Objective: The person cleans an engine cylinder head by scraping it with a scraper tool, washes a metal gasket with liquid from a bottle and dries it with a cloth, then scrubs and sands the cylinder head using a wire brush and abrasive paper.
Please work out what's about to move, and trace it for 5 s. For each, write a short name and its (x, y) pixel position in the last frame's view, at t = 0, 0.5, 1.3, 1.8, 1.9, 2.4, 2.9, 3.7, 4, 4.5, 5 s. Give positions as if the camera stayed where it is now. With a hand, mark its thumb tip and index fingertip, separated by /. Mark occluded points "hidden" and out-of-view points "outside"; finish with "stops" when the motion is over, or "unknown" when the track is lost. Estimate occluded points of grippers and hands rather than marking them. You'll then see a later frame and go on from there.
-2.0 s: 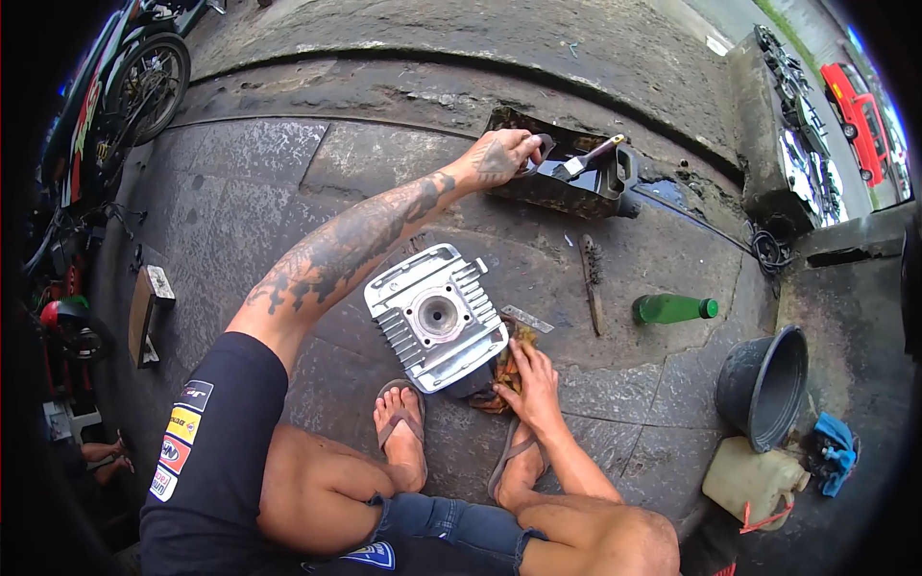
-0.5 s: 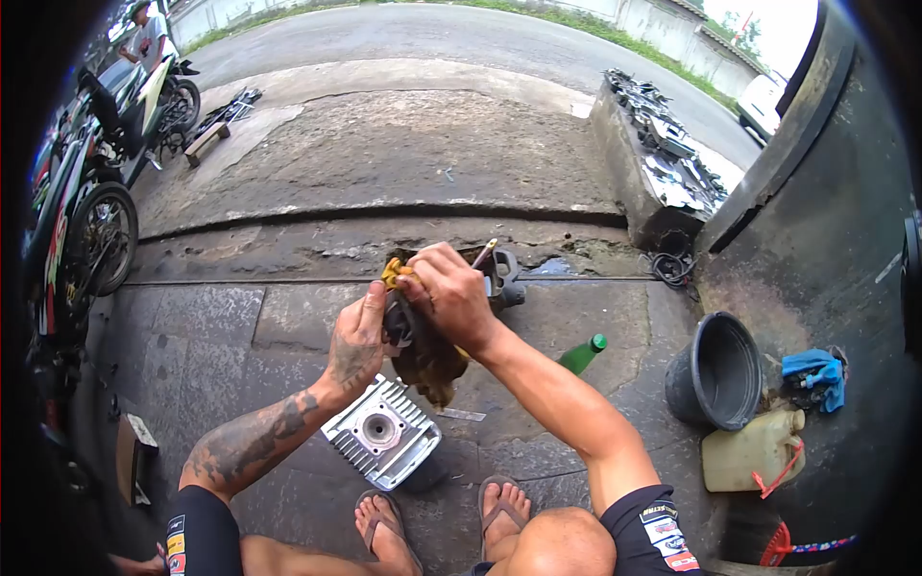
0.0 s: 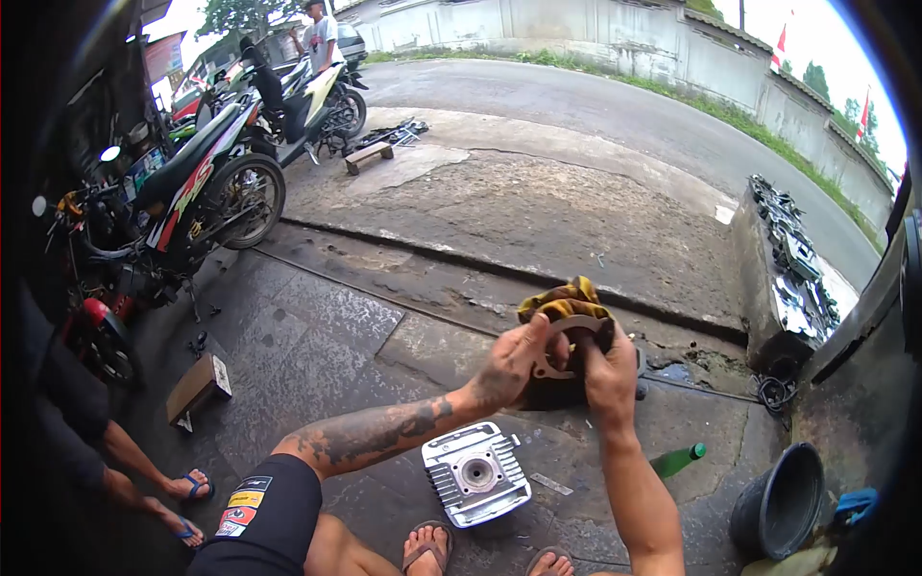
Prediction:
dirty yellow cloth: (565, 328) (590, 276) hidden hidden hidden hidden hidden hidden hidden hidden hidden
metal ring gasket: (569, 346) (623, 232) hidden hidden hidden hidden hidden hidden hidden hidden hidden
left hand: (537, 314)/(567, 353) (557, 337)/(573, 301) unknown
right hand: (579, 327)/(579, 308) (635, 198)/(638, 203) unknown

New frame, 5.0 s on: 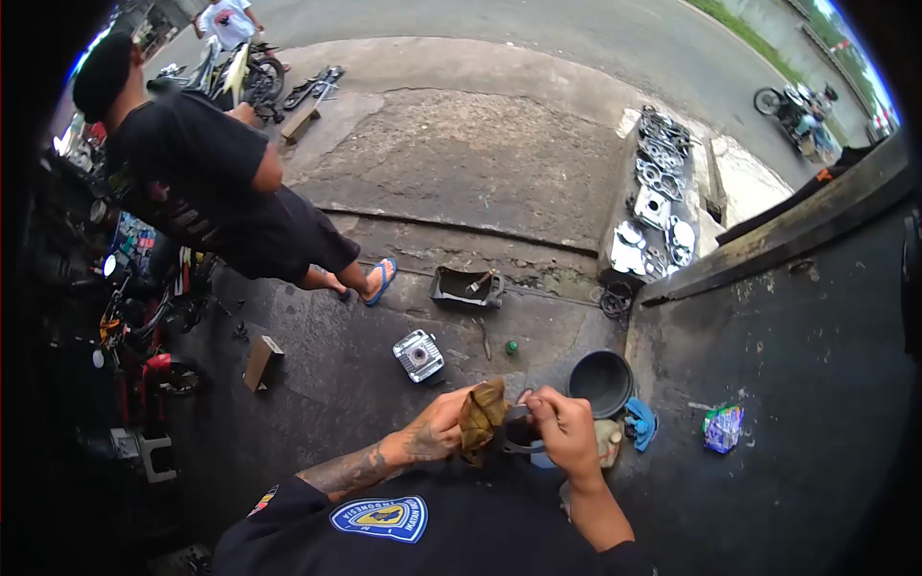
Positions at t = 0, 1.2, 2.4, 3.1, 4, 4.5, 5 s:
dirty yellow cloth: (483, 419) (557, 273) (626, 187) (555, 84) (551, 16) outside (505, 12)
metal ring gasket: (521, 426) (591, 256) (648, 187) (553, 73) (562, 18) (538, 5) (511, 16)
left hand: (485, 422)/(503, 398) (552, 264)/(556, 257) (637, 163)/(629, 178) (532, 56)/(538, 69) (551, 8)/(555, 17) (528, 4)/(527, 9) (497, 10)/(500, 23)
right hand: (530, 397)/(530, 408) (606, 248)/(589, 263) (660, 170)/(653, 194) (569, 87)/(565, 87) (595, 21)/(582, 26) outside (512, 1)/(506, 4)

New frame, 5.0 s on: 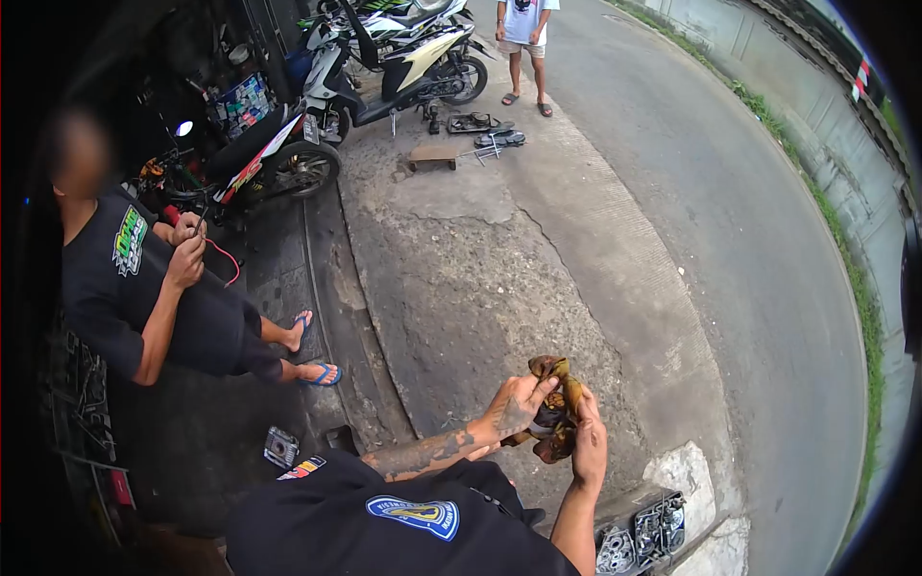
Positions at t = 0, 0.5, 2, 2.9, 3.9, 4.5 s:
dirty yellow cloth: (555, 403) (526, 405) (548, 430) (605, 407) (629, 476) (645, 492)
metal ring gasket: (547, 420) (526, 424) (522, 448) (622, 386) (650, 535) hidden
left hand: (557, 382)/(543, 396) (537, 393)/(531, 400) (547, 430)/(520, 426) (618, 353)/(592, 382) (646, 457)/(624, 464) (658, 474)/(634, 485)
right hand: (578, 408)/(577, 390) (548, 387)/(549, 396) (552, 414)/(549, 424) (584, 427)/(595, 420) (649, 536)/(650, 537) (628, 517)/(625, 519)

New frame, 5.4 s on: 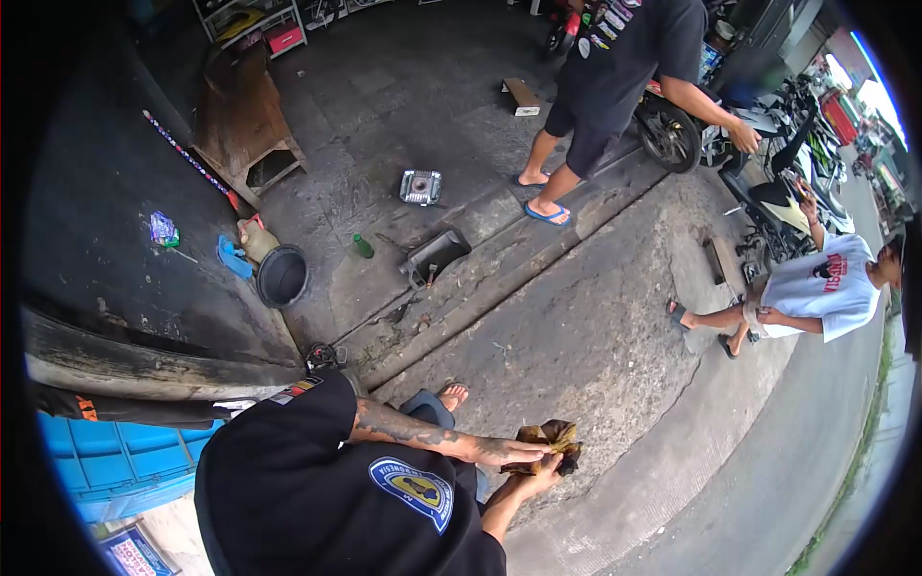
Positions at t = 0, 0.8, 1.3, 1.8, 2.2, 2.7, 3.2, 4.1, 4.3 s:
dirty yellow cloth: (549, 446) (433, 195) (288, 132) (235, 93) (294, 80) (367, 76) (369, 123) (393, 180) (390, 180)
left hand: (547, 421)/(556, 440) (424, 234)/(450, 248) (286, 194)/(304, 190) (227, 138)/(244, 135) (277, 99)/(291, 113) (352, 38)/(356, 51) (419, 84)/(419, 92) (431, 190)/(435, 194) (449, 191)/(454, 195)
right hand: (566, 454)/(556, 448) (444, 219)/(443, 218) (305, 169)/(309, 168) (238, 129)/(245, 122) (305, 101)/(308, 110) (389, 98)/(380, 109) (365, 156)/(360, 160) (387, 201)/(388, 205) (394, 216)/(397, 218)

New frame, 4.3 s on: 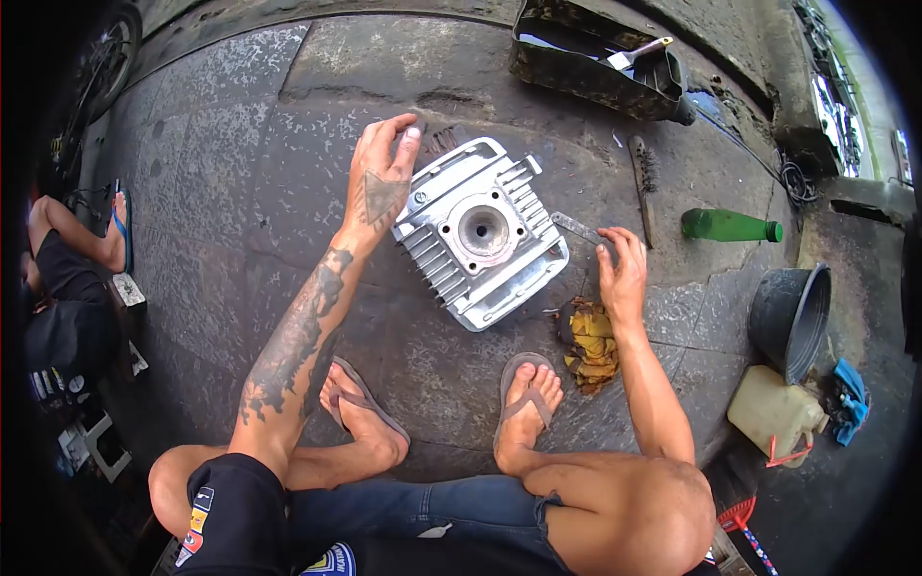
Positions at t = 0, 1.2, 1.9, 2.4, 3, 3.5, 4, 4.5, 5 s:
flat metal scraper blade: (578, 228) (528, 225) (518, 223) (518, 212) (496, 228) (510, 203) (481, 214) (474, 219) (470, 231)
left hand: (420, 133)/(416, 122) (422, 167)/(417, 176) (418, 167)/(413, 178) (408, 177)/(411, 189) (402, 180)/(404, 190) (401, 179)/(408, 191) (381, 181)/(412, 192) (354, 186)/(413, 191) (358, 178)/(414, 188)
right hand: (604, 247)/(604, 236) (552, 243)/(545, 221) (535, 242)/(529, 221) (530, 231)/(527, 208) (504, 254)/(502, 231) (517, 226)/(517, 203) (495, 235)/(490, 214) (493, 239)/(484, 218) (492, 246)/(477, 226)

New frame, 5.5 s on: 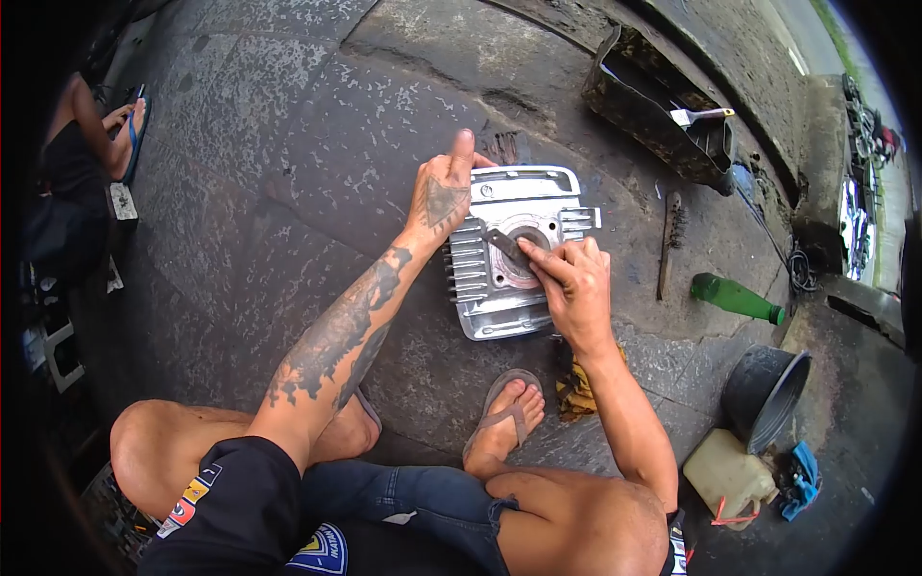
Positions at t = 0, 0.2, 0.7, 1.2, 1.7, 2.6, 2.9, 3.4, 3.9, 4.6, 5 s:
flat metal scraper blade: (510, 249) (526, 226) (510, 227) (491, 260) (487, 262) (495, 256) (491, 268) (499, 239) (503, 261) (541, 253) (529, 236)
left hand: (465, 129)/(488, 175) (465, 125)/(492, 175) (443, 129)/(488, 173) (445, 127)/(487, 174) (448, 126)/(486, 175) (463, 122)/(483, 173) (462, 124)/(483, 172) (463, 124)/(490, 175) (468, 125)/(486, 173) (465, 142)/(478, 180) (420, 222)/(421, 225)
right hand: (542, 262)/(528, 236) (544, 253)/(536, 226) (533, 252)/(523, 225) (518, 278)/(516, 245) (511, 288)/(517, 264) (536, 271)/(503, 247) (530, 278)/(499, 259) (543, 257)/(511, 234) (547, 272)/(517, 247) (561, 278)/(564, 251) (534, 258)/(540, 227)

